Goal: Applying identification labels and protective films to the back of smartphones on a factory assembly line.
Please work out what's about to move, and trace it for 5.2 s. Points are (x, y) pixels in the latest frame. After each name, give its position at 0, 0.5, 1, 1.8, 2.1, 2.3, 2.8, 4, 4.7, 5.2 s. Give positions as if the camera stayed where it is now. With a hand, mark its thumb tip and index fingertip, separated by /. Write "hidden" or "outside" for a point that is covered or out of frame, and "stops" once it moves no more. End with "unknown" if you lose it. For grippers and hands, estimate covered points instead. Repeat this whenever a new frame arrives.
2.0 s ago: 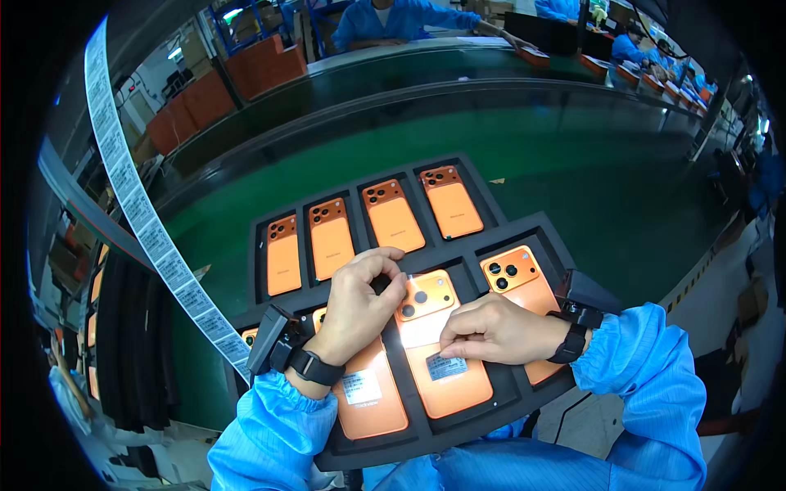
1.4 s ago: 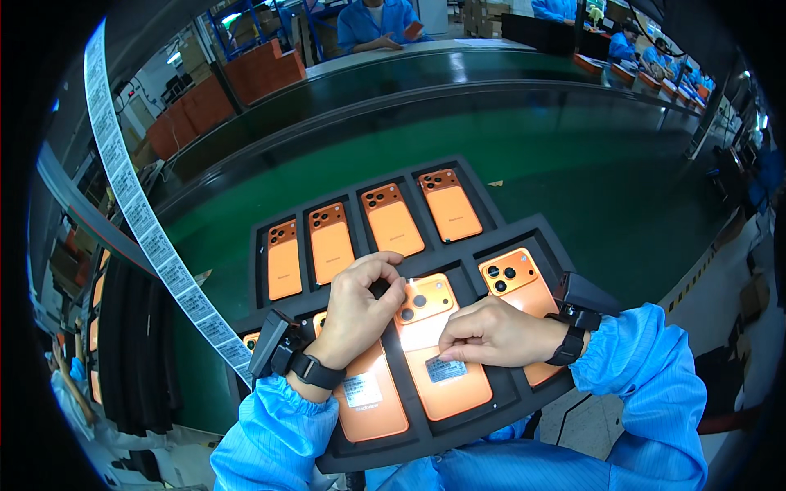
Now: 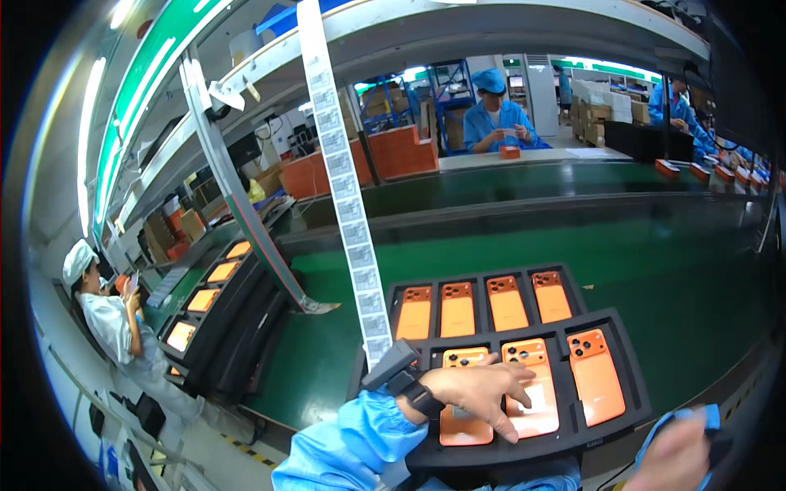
long white label strip: (351, 221) (351, 221) (381, 253) (353, 211) (333, 224) (353, 249) stops
small printed label: hidden hidden hidden hidden (389, 451) (564, 386) (628, 364) (601, 381) (588, 386) (588, 385)
clear protective film: (597, 378) (597, 378) (597, 378) (597, 378) (597, 378) (594, 376) (588, 370) (584, 351) (574, 342) (575, 341)
left hand: (508, 441)/(521, 407) (364, 368)/(335, 325) (399, 384)/(403, 382) (341, 404)/(347, 419) (317, 384)/(327, 374) (362, 355)/(332, 302) (583, 416)/(580, 401) (570, 344)/(568, 340) (553, 323)/(550, 326) unknown

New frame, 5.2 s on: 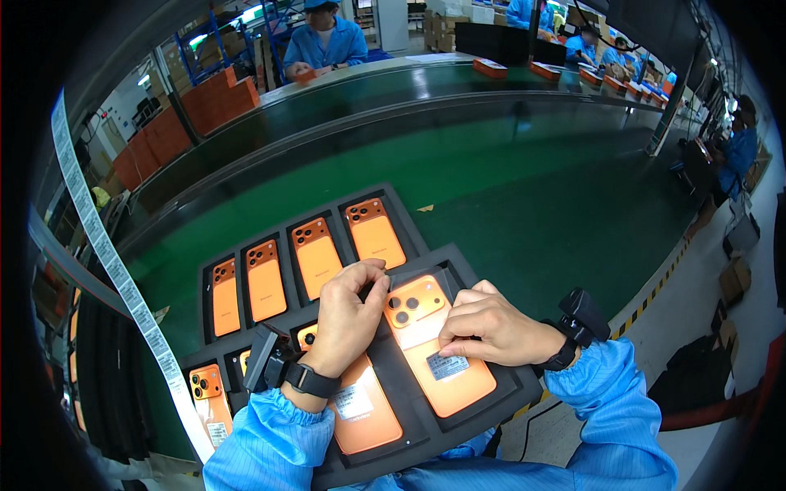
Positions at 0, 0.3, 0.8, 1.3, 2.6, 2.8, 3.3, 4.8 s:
black foam tray of orange phones: (291, 268) (291, 268) (291, 268) (291, 268) (301, 390) (312, 385) (269, 425) (269, 425)
clear protective film: (416, 303) (416, 303) (418, 299) (433, 354) hidden hidden hidden hidden
right hand: (443, 355)/(448, 349) (443, 357)/(449, 349) (444, 357)/(428, 328) (463, 216)/(458, 173) (562, 341)/(560, 289) (555, 346)/(549, 302) (586, 348)/(591, 285) (105, 268)/(102, 265)

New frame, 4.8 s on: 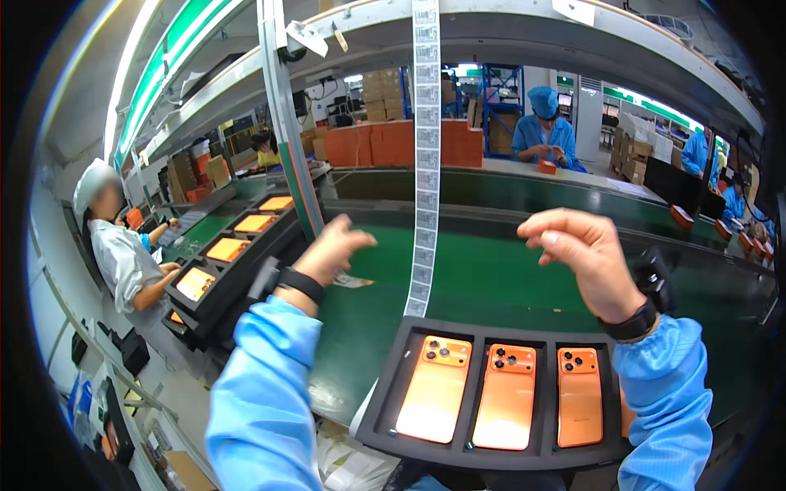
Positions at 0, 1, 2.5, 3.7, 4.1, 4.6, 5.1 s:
long white label strip: (426, 203) (346, 226) (360, 273) (405, 249) stops
small printed label: hidden hidden (421, 381) (439, 377) (445, 379) (436, 395) (436, 401)
clear protective film: (435, 390) (435, 390) (435, 390) (439, 393) (438, 390) (458, 352) (458, 350)
left hand: (367, 249)/(371, 233) (320, 387)/(339, 388) (333, 413)/(326, 428) (406, 436)/(395, 427) (390, 432)/(394, 426) (448, 331)/(446, 333) (443, 320)/(442, 322)
right hand: (544, 237)/(526, 232) (356, 404)/(339, 366) (444, 391)/(436, 375) (458, 377)/(460, 370) (462, 376)/(461, 373) (446, 396)/(451, 391) (444, 400)/(451, 397)

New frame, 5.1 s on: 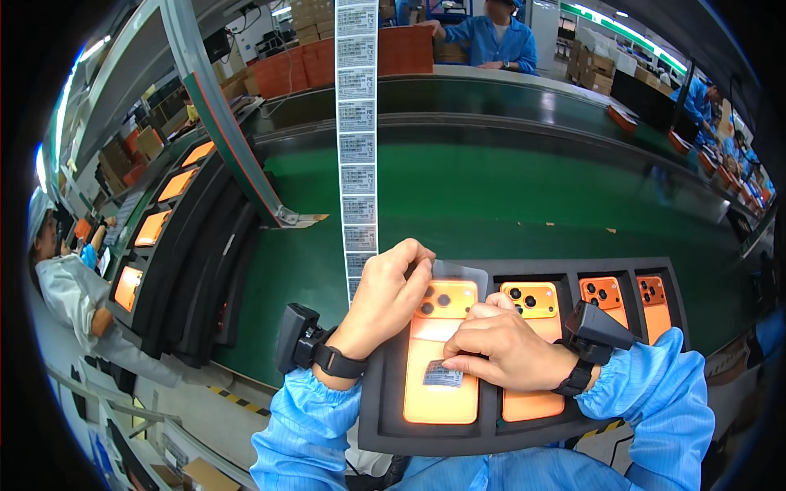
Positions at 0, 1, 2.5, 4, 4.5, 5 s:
long white label strip: (357, 172) (357, 172) (357, 172) (335, 255) (387, 137) (387, 137)
small printed label: hidden hidden hidden (434, 445) (581, 367) (573, 345)
clear protective film: (452, 295) (451, 295) (438, 346) stops
left hand: (426, 258)/(424, 261) (425, 262)/(427, 259) (340, 296)/(326, 265) (345, 399)/(329, 386) (498, 412)/(500, 388) (489, 403)/(486, 389)
right hand: (449, 365)/(457, 359) (445, 364)/(453, 358) (484, 412)/(449, 413) (487, 450)/(472, 452) (598, 354)/(608, 346) (599, 343)/(602, 335)

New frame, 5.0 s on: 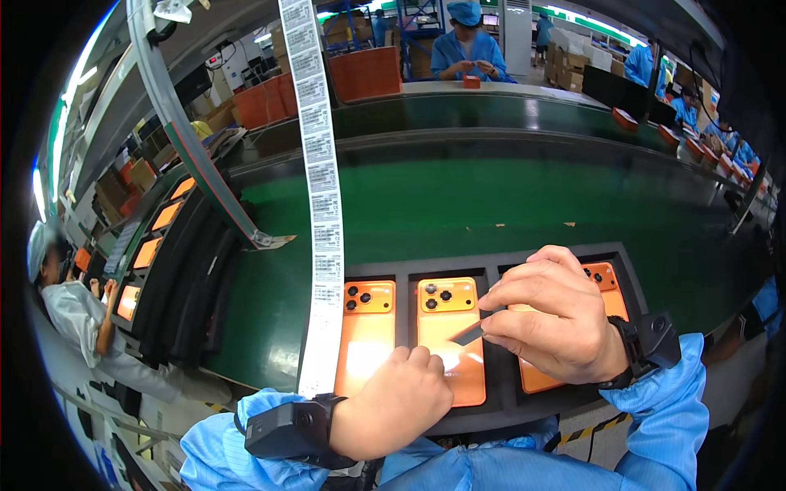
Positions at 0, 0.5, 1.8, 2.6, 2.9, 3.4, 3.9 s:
small printed label: (469, 334) (473, 334) (457, 357) stops
clear protective film: (450, 341) (450, 344) (451, 286) (448, 285) (447, 286) (442, 288) (454, 325)
left hand: (423, 397)/(421, 383) (416, 410)/(414, 402) (417, 257)/(415, 263) (414, 257)/(412, 264) (414, 258)/(413, 264) (415, 255)/(414, 260) (425, 320)/(435, 290)
right hand: (499, 333)/(496, 323) (492, 330)/(493, 320) (456, 352)/(464, 347) (453, 351)/(462, 347) (451, 360)/(462, 345) (437, 346)/(426, 276) (476, 353)/(456, 276)

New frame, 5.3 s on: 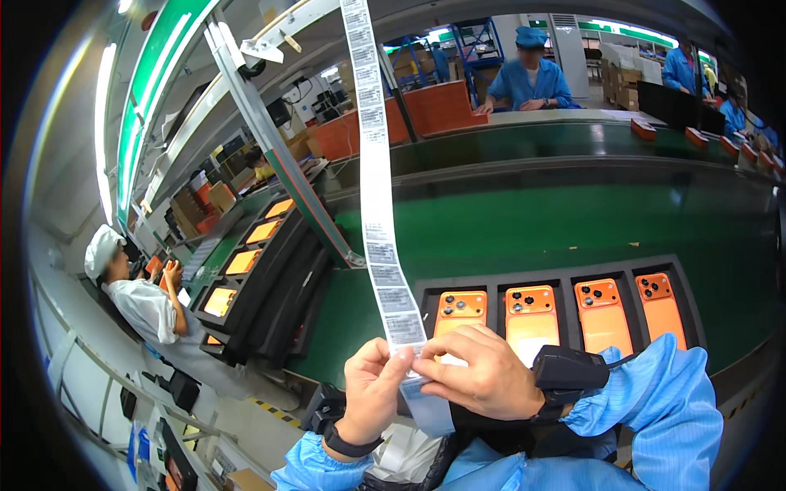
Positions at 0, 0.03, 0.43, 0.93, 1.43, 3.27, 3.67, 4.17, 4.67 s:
long white label strip: (377, 221) (375, 221) (370, 225) (380, 190) stops
small printed label: hidden hidden hidden (484, 425) (629, 406) (600, 349) stops
clear protective film: (604, 322) (604, 322) (604, 322) (604, 322) (604, 332) (585, 302) stops
left hand: (403, 349)/(406, 357) (403, 351)/(405, 359) (401, 353)/(398, 366) (360, 343)/(339, 309) (588, 376)/(589, 356) (572, 274)/(570, 277) stops
right hand: (428, 391)/(418, 362) (430, 388)/(418, 365) (441, 395)/(420, 388) (536, 424)/(514, 410) (659, 419)/(656, 411) (601, 341)/(606, 338) stops

